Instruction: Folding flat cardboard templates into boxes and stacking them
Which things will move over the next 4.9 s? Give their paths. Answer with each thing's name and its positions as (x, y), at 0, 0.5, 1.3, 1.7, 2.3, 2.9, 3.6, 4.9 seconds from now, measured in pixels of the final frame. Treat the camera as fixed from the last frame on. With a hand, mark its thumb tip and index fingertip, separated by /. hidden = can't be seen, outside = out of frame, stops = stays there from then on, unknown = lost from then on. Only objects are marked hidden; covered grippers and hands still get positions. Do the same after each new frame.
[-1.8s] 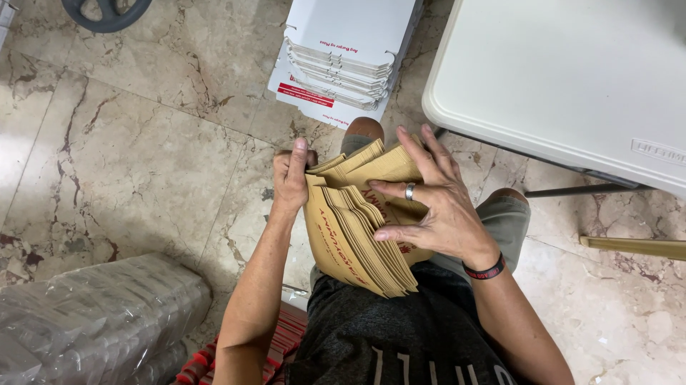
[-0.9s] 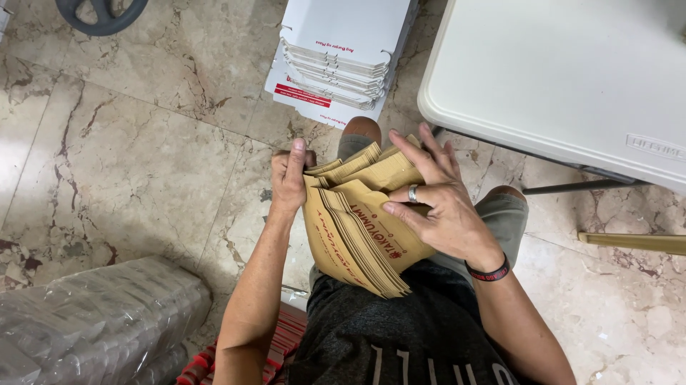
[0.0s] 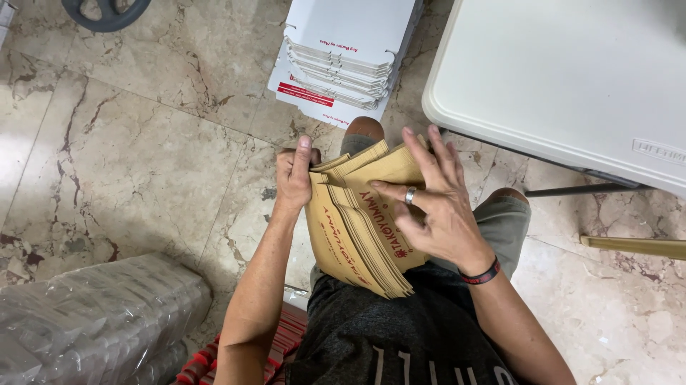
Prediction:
bundle of brown cardboard templates: (364, 217) (365, 212) (335, 221) (342, 221) (333, 218) (340, 222) (336, 218) (357, 230)
right hand: (401, 203)/(375, 185) (371, 241)/(370, 186) (378, 205)/(355, 181) (362, 236)/(356, 181) (366, 235)/(355, 186) (358, 251)/(351, 191) (366, 225)/(356, 184) (368, 217)/(401, 141)

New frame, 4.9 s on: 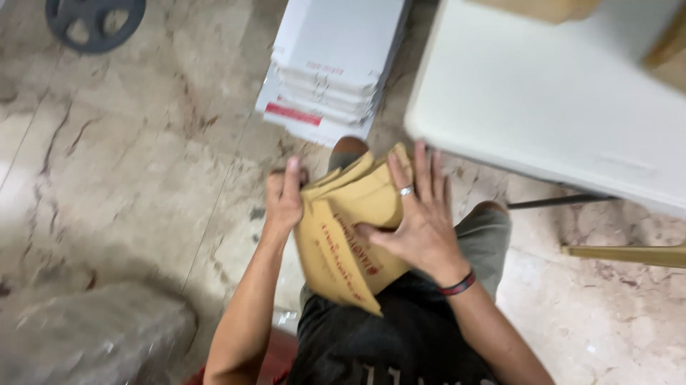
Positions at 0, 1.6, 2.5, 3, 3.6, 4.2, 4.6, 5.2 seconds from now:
bundle of brown cardboard templates: (352, 227) (399, 221) (583, 89) (662, 114) stops
second bundle of brown cardboard templates: hidden hidden hidden (550, 47) outside outside outside outside
left hand: (295, 160)/(291, 192) (315, 207)/(272, 183) (445, 134)/(439, 126) (437, 181)/(454, 182) outside outside outside outside
right hand: (358, 232)/(387, 157) (418, 219)/(433, 171) outside/(552, 3) outside outside outside outside outside

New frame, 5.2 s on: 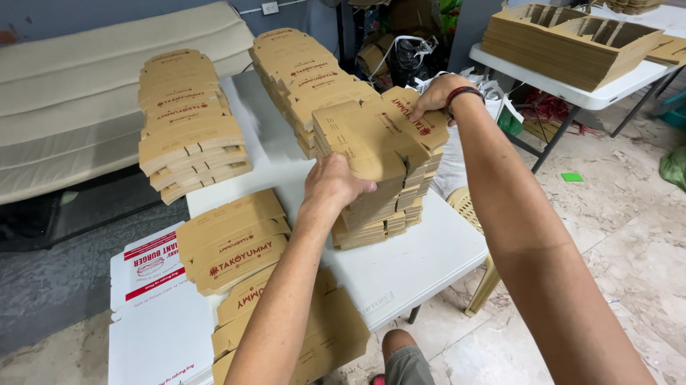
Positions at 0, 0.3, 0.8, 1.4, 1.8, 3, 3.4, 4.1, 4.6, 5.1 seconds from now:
second bundle of brown cardboard templates: (378, 134) (378, 136) (379, 133) (416, 211) (400, 241) (388, 283) outside outside outside outside
left hand: (372, 190)/(346, 170) (375, 190)/(348, 174) (376, 191)/(349, 177) (285, 264)/(248, 233) (356, 259)/(340, 220) outside/(294, 324) outside outside outside outside
right hand: (412, 125)/(431, 112) (410, 122)/(433, 118) (408, 114)/(423, 114) (429, 184)/(437, 174) (401, 229)/(407, 202) (447, 284)/(440, 270) outside outside outside outside

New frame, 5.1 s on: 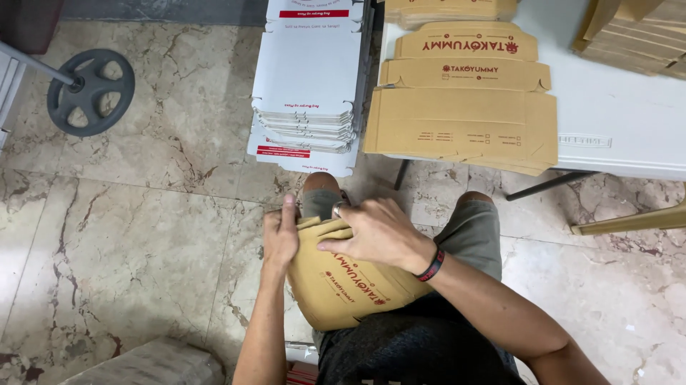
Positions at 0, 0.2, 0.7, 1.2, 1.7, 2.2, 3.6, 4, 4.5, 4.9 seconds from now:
left hand: (292, 200)/(299, 233) (272, 213)/(285, 245) (261, 226)/(280, 262) (258, 231)/(276, 268) (260, 230)/(279, 265) (264, 228)/(281, 263) (267, 224)/(283, 259) (271, 221)/(285, 255) stops
right hand: (321, 247)/(343, 230) (367, 204)/(352, 187) (390, 284)/(380, 278) (389, 270)/(371, 246) (386, 287)/(369, 265) (389, 269)/(365, 256) (391, 270)/(369, 252) (382, 289)/(361, 259) (388, 284)/(367, 256) (383, 271)/(361, 252)

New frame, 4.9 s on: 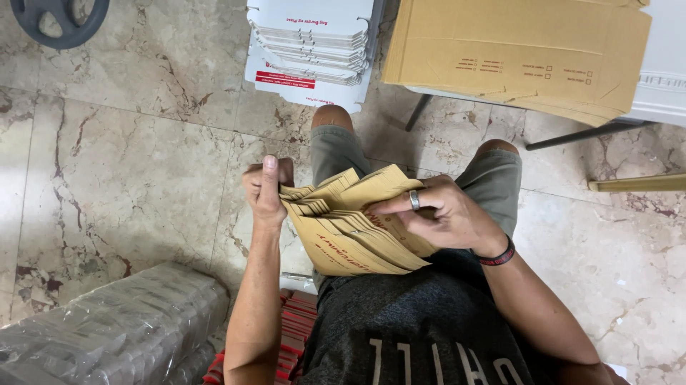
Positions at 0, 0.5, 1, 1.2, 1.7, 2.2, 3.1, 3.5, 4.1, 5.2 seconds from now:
second bundle of brown cardboard templates: (359, 221) (360, 224) (356, 223) (354, 223) (356, 222) (356, 222) (353, 217) (354, 217) (355, 215) (336, 218)
left hand: (270, 160)/(285, 199) (268, 161)/(284, 199) (270, 159)/(286, 198) (270, 160)/(285, 198) (270, 161)/(284, 199) (271, 160)/(285, 199) (271, 161)/(284, 199) (271, 160)/(285, 198) (271, 159)/(285, 197) (293, 155)/(311, 158)
right hand: (395, 229)/(372, 206) (388, 250)/(369, 215) (385, 223)/(362, 203) (383, 242)/(364, 208) (383, 250)/(366, 209) (388, 227)/(372, 190) (377, 247)/(367, 201) (377, 242)/(367, 198) (380, 240)/(368, 198) (378, 229)/(387, 230)

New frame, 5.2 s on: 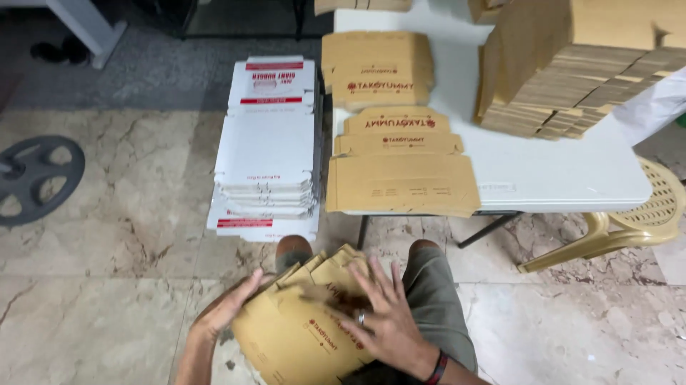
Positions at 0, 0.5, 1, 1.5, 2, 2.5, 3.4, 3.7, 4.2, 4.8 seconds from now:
bundle of brown cardboard templates: (401, 163) (401, 163) (401, 163) (401, 163) (388, 186) (402, 187) (430, 150) (436, 153) (455, 188) (407, 203)
second bundle of brown cardboard templates: (305, 321) (325, 298) (370, 227) (406, 172) hidden hidden hidden hidden hidden hidden
short stack of brown cardboard templates: (377, 70) (377, 70) (377, 70) (377, 70) (377, 70) (377, 70) (377, 70) (377, 70) (377, 70) (374, 92)
thin batch of brown cardboard templates: hidden hidden outside (631, 8) stops
left hand: (265, 270)/(278, 276) (274, 306)/(293, 295) unknown
right hand: (343, 321)/(351, 322) (377, 247)/(360, 232) outside (541, 169)/(542, 161) (455, 198)/(467, 187) (478, 200)/(478, 178) (521, 146)/(563, 97) (497, 161)/(528, 118) (510, 197)/(513, 174) (519, 196)/(516, 199)

